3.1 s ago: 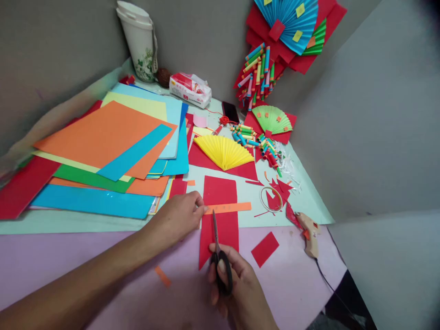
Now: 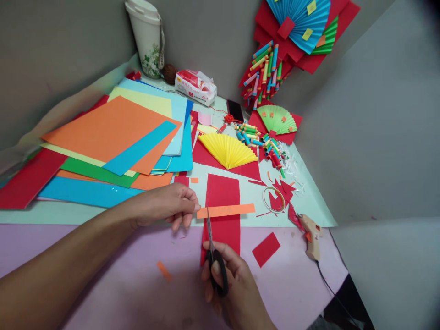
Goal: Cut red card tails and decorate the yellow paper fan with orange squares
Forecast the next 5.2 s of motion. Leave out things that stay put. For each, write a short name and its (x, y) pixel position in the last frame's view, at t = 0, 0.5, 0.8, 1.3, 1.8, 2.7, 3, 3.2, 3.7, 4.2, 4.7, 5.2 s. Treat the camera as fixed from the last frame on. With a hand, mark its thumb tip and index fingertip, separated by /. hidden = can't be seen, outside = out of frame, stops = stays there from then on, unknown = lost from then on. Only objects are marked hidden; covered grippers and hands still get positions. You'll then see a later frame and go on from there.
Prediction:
black-handled scissors: (214, 254) (214, 253) (213, 252) (218, 258) (222, 261) (220, 264) (218, 260) (218, 259) (217, 258) (217, 257) (223, 260) (226, 263)
left hand: (204, 208)/(194, 214) (203, 208)/(194, 214) (203, 209)/(195, 213) (197, 208)/(193, 209) (203, 210)/(201, 214) (202, 212)/(200, 218) (200, 213)/(199, 218) (200, 214)/(199, 219) (202, 214)/(198, 219) (200, 214)/(199, 219) (198, 209)/(198, 206) (204, 214)/(204, 219)
right hand: (211, 260)/(203, 248) (211, 259)/(203, 246) (210, 259)/(202, 247) (217, 266)/(207, 253) (224, 270)/(211, 258) (223, 275)/(209, 260) (216, 266)/(207, 255) (217, 265)/(207, 254) (215, 265)/(206, 254) (215, 264)/(206, 254) (224, 269)/(211, 256) (227, 274)/(214, 259)

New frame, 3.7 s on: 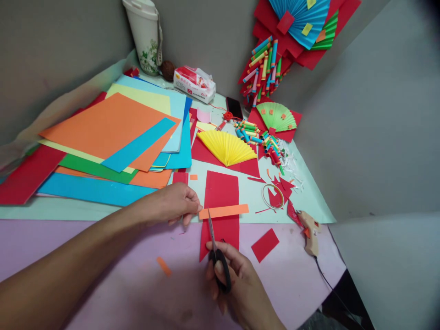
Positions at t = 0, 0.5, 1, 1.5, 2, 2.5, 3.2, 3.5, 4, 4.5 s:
black-handled scissors: (216, 253) (216, 252) (221, 255) (225, 258) (224, 265) (221, 260) (218, 256) stops
left hand: (201, 210)/(197, 215) (199, 210)/(198, 216) (197, 205)/(197, 202) (203, 211)/(203, 216) (199, 210)/(200, 212) (195, 213)/(198, 215) stops
right hand: (214, 259)/(205, 249) (214, 259)/(205, 250) (222, 263)/(210, 252) (226, 268)/(213, 255) (226, 279)/(212, 262) (218, 269)/(209, 258) (213, 262)/(207, 253) (212, 263)/(206, 251) stops

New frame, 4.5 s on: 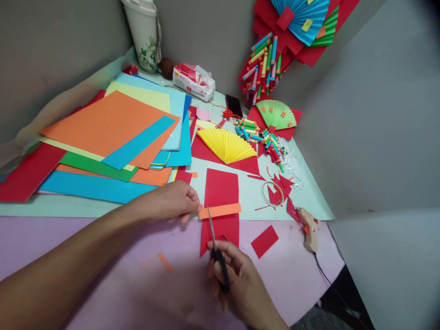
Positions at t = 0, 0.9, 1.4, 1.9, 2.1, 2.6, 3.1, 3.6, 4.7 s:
black-handled scissors: (217, 252) (224, 249) (226, 249) (227, 258) (223, 260) (217, 254) (215, 252) (215, 252) (255, 203)
orange paper strip: (221, 210) (220, 207) (221, 207) (216, 200) (215, 204) stops
left hand: (194, 212)/(198, 214) (194, 201)/(194, 200) (204, 208)/(202, 212) (201, 206)/(194, 209) (200, 209)/(193, 212) (199, 212)/(193, 215) (198, 212)/(193, 215) (197, 211)/(192, 215) (191, 207)/(187, 206)
right hand: (211, 260)/(206, 249) (221, 257)/(213, 246) (223, 257)/(215, 246) (225, 266)/(216, 253) (217, 273)/(212, 255) (212, 260)/(207, 249) (211, 258)/(206, 248) (210, 258)/(205, 248) (260, 209)/(256, 206)

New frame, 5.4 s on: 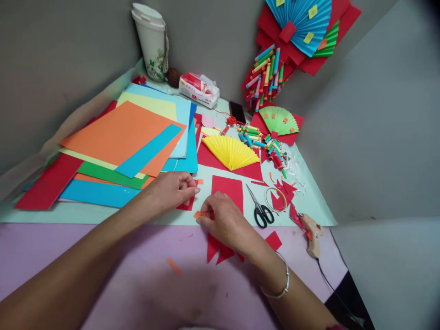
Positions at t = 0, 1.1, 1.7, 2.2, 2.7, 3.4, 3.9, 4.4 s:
orange paper strip: hidden hidden hidden hidden (217, 217) (213, 216) (196, 248) (184, 252)
small orange paper squares: (201, 214) (202, 203) (204, 205) (207, 201) (203, 191) (201, 186) (199, 185) (204, 195)
left hand: (199, 190)/(191, 194) (198, 204)/(197, 207) (201, 208)/(199, 209) (202, 202)/(200, 207) (206, 191)/(200, 194) (205, 188)/(198, 190) (204, 187)/(197, 190) (201, 197)/(202, 201)
right hand: (202, 217)/(204, 217) (208, 208)/(202, 203) (211, 210)/(205, 205) (216, 207)/(211, 200) (225, 218)/(220, 213) (226, 219)/(222, 224) (212, 236)/(204, 232) (209, 199)/(205, 198)

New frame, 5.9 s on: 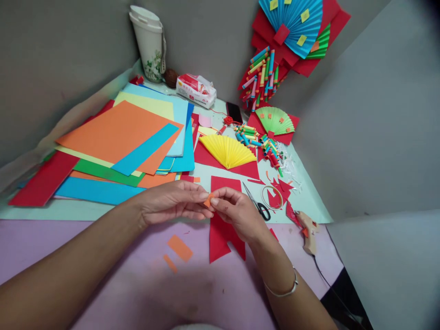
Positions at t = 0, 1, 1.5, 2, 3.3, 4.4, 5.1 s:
small orange paper squares: (210, 202) (208, 195) (208, 196) (208, 189) (204, 168) (212, 183) (218, 214)
left hand: (212, 195)/(208, 200) (207, 189)/(205, 193) (208, 190)/(209, 194) (207, 187)/(208, 188) (203, 163)/(201, 173) (213, 181)/(211, 187) (216, 210)/(218, 219)
right hand: (211, 200)/(212, 201) (207, 204)/(206, 187) (208, 203)/(205, 187) (207, 197)/(205, 184) (211, 170)/(212, 172) (234, 169)/(232, 167) (228, 165)/(229, 162)

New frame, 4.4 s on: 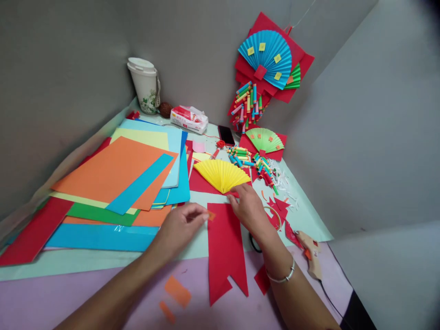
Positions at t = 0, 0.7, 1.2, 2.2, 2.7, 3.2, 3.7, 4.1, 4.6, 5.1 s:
black-handled scissors: (253, 242) (253, 242) (254, 230) (270, 203) stops
small orange paper squares: (210, 215) (219, 246) (218, 244) (217, 243) (216, 243) (215, 244) (218, 244) (229, 250) (213, 224) (218, 231)
yellow paper fan on red card: (221, 176) (221, 176) (221, 176) (221, 176) (221, 173) (220, 165) (227, 189) (227, 225) (231, 235) (230, 235)
left hand: (211, 214)/(210, 220) (217, 242)/(219, 251) (214, 238)/(216, 248) (213, 237)/(215, 245) (213, 238)/(216, 246) (212, 238)/(214, 246) (216, 239)/(219, 248) (223, 248)/(228, 253) (215, 220)/(212, 225) (219, 228)/(215, 230)
right hand: (231, 194)/(230, 192) (225, 190)/(226, 187) (257, 237)/(255, 233) (234, 196)/(233, 194) (226, 192)/(222, 190) (229, 181)/(222, 174) (246, 207)/(236, 198) (240, 258)/(229, 248) (235, 277)/(229, 264) (222, 228)/(223, 231)

